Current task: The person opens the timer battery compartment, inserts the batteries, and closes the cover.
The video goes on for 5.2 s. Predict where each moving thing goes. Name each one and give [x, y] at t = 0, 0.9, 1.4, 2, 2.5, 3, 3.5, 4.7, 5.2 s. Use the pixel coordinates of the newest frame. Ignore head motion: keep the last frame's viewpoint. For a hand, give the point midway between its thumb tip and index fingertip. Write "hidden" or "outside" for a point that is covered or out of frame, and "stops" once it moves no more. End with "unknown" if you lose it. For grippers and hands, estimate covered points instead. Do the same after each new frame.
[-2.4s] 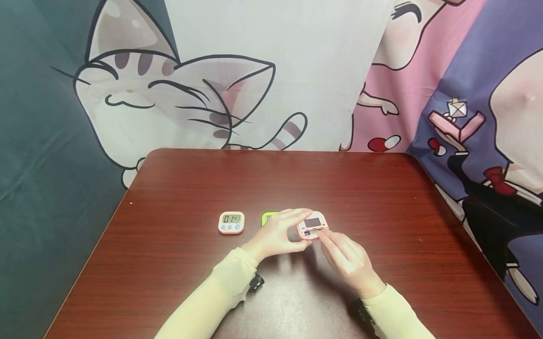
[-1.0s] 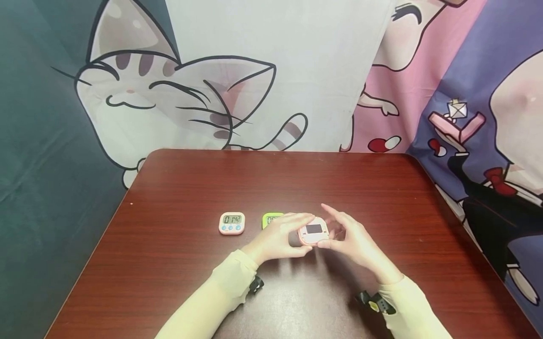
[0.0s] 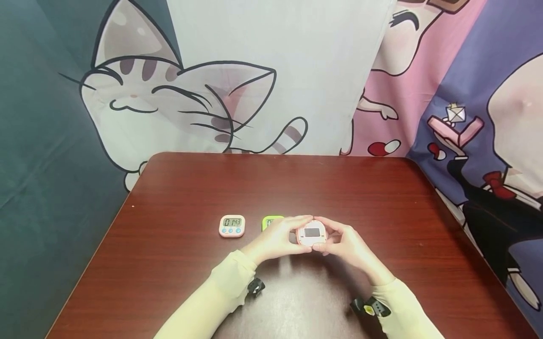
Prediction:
right hand: [313, 235] [311, 237] [310, 238] [310, 235] [311, 232] [316, 226] [320, 222] [313, 223] [307, 231]

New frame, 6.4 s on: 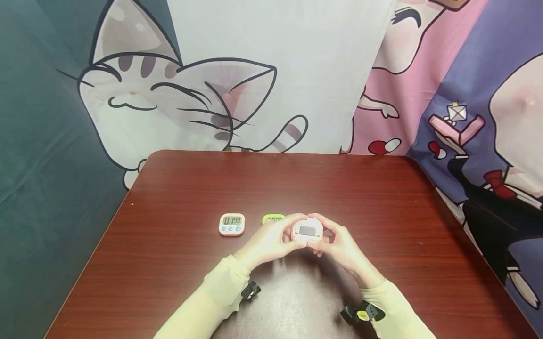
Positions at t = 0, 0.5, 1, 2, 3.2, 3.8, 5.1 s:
pink digital timer: [307, 231] [307, 234] [307, 231] [311, 219] [305, 221] stops
pale pink battery cover: [306, 239] [307, 242] [307, 240] [308, 228] [302, 230] stops
right hand: [307, 232] [309, 235] [308, 233] [312, 222] [308, 227] [307, 223] [307, 221]

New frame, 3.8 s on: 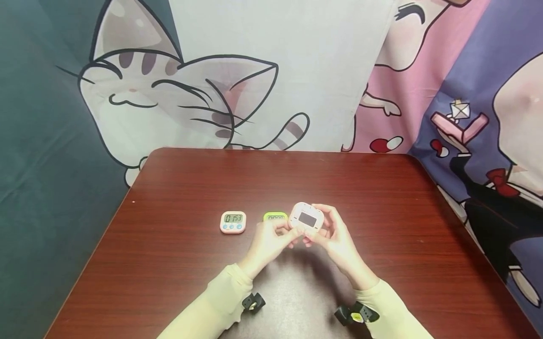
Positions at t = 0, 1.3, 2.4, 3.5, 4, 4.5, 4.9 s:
right hand: [309, 222] [308, 219] [311, 226] [305, 226] [306, 231] [310, 231] [314, 232]

